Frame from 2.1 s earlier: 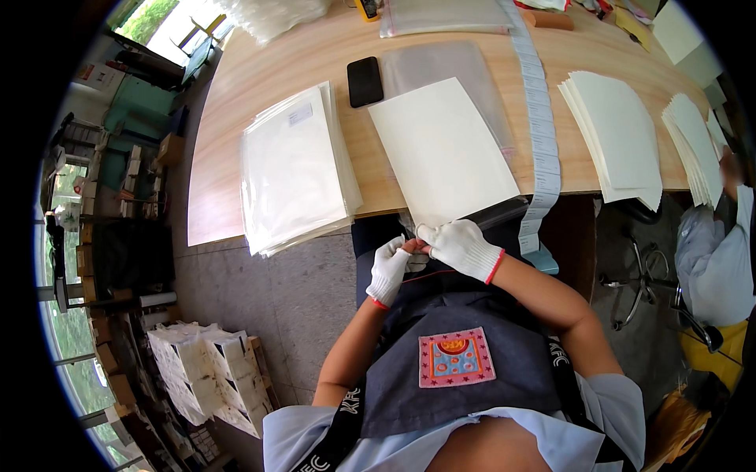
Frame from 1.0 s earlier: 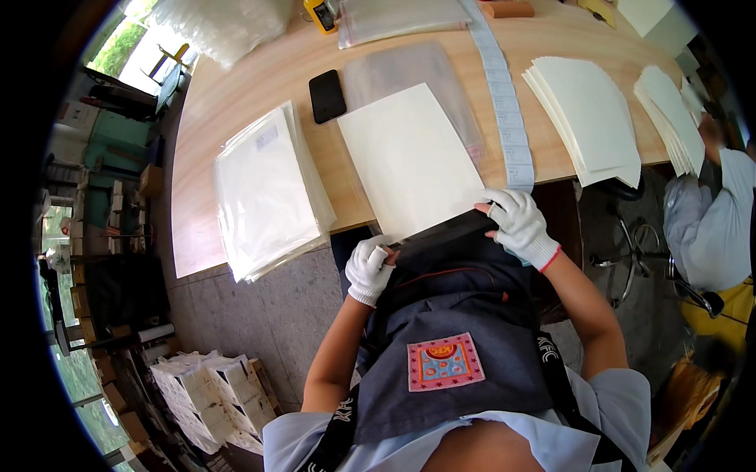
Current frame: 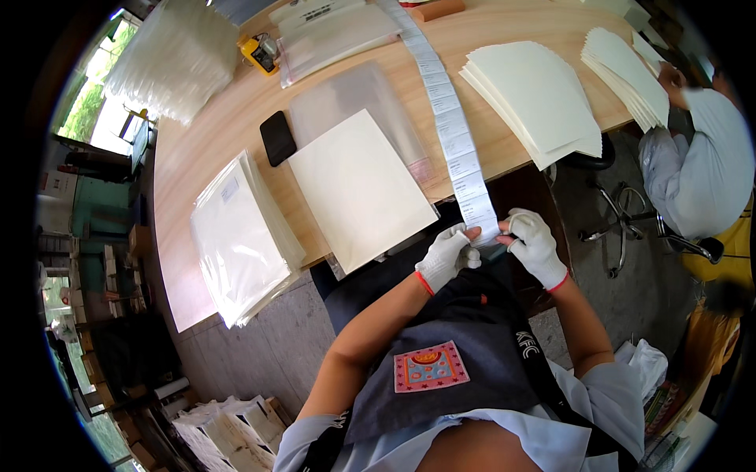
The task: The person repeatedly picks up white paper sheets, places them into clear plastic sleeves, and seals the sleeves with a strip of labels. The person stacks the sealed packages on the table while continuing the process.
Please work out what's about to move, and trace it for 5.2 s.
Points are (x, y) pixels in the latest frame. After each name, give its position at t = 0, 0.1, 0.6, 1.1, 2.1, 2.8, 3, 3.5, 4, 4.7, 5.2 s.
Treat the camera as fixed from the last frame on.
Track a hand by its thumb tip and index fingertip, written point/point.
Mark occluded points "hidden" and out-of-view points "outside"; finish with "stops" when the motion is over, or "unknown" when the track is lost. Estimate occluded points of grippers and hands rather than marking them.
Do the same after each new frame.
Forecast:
white sheet in clear sleeve: (360, 191) (360, 191) (360, 191) (364, 186) (369, 217) (246, 227) (240, 235) stops
white paper sheet: (534, 97) (534, 97) (534, 97) (534, 97) (534, 97) (534, 97) (534, 97) (540, 93) (480, 141) (443, 186) (417, 188)
clear plastic sleeve: (358, 124) (358, 124) (358, 124) (358, 124) (358, 124) (358, 124) (358, 124) (358, 124) (351, 133) (350, 131) (361, 149)
long strip of labels: (450, 127) (455, 125) (443, 107) (439, 91) stops
small printed label: (484, 236) (488, 234) (490, 229) (446, 207) (367, 164) (234, 180) stops
left hand: (470, 230)/(475, 229) (476, 223)/(479, 224) (477, 220)/(480, 219) (380, 256)/(383, 258) (339, 295)/(333, 276) (238, 303)/(220, 292) (228, 298)/(206, 292) (363, 202)/(361, 178) (357, 194)/(360, 179) (345, 193)/(346, 178) (388, 208)/(389, 203)
right hand: (502, 238)/(510, 230) (504, 240)/(512, 226) (501, 238)/(505, 227) (448, 206)/(448, 201) (427, 240)/(435, 242) (417, 167)/(414, 162) (551, 156)/(545, 154) (581, 127)/(575, 128) (565, 159)/(552, 150) (508, 228)/(496, 215) (481, 214)/(471, 210)

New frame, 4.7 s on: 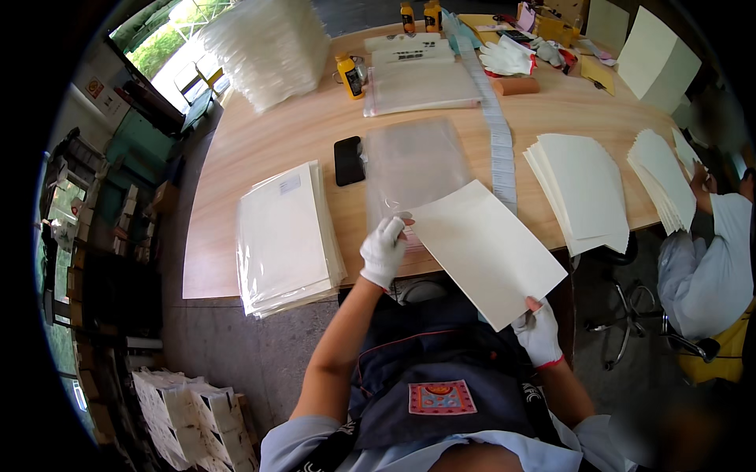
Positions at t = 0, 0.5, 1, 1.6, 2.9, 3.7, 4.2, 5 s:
white paper sheet: (486, 251) (463, 247) (420, 218) (416, 224) (413, 236) (414, 235) (411, 238) (409, 263)
clear plastic sleeve: (419, 181) (420, 199) (421, 218) (417, 228) (413, 237) (414, 237) (411, 239) (409, 264)
long strip of labels: (501, 147) (501, 147) (501, 147) (501, 147) (501, 147) (509, 190) (503, 166) (503, 166)
small printed label: hidden hidden hidden hidden hidden (514, 307) (470, 277) (421, 213)
left hand: (397, 233)/(403, 220) (429, 258)/(430, 253) (426, 301)/(432, 302) (403, 307)/(409, 310) (378, 298)/(373, 301) (502, 293)/(506, 291) (380, 303)/(380, 306) (379, 324)/(381, 316)
right hand: (531, 300)/(523, 287) (512, 283)/(504, 278) (474, 273)/(458, 270) (414, 311)/(417, 303) (489, 261)/(497, 255) (523, 311)/(531, 304) (484, 268)/(484, 265) (472, 264)/(480, 263)

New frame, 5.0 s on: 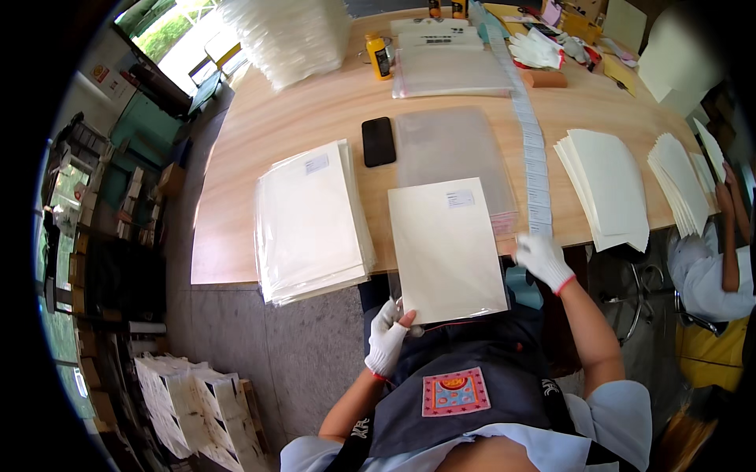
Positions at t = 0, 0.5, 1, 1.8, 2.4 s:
white paper sheet: (448, 250) (305, 214) (317, 214) stops
clear plastic sleeve: (448, 251) (305, 215) (317, 214) stops
white paper sheet: (608, 183) (608, 183) (608, 183) (618, 175) (519, 279)
small printed label: (459, 198) (319, 157) (324, 160) stops
left hand: (412, 313)/(412, 305) (265, 282)/(263, 274) (267, 285)/(244, 269) (450, 233)/(454, 218) (432, 209)/(435, 201)
right hand: (504, 253)/(511, 253) (363, 237)/(377, 241) (569, 234)/(562, 231) (636, 212)/(633, 211) (578, 291)/(566, 288)

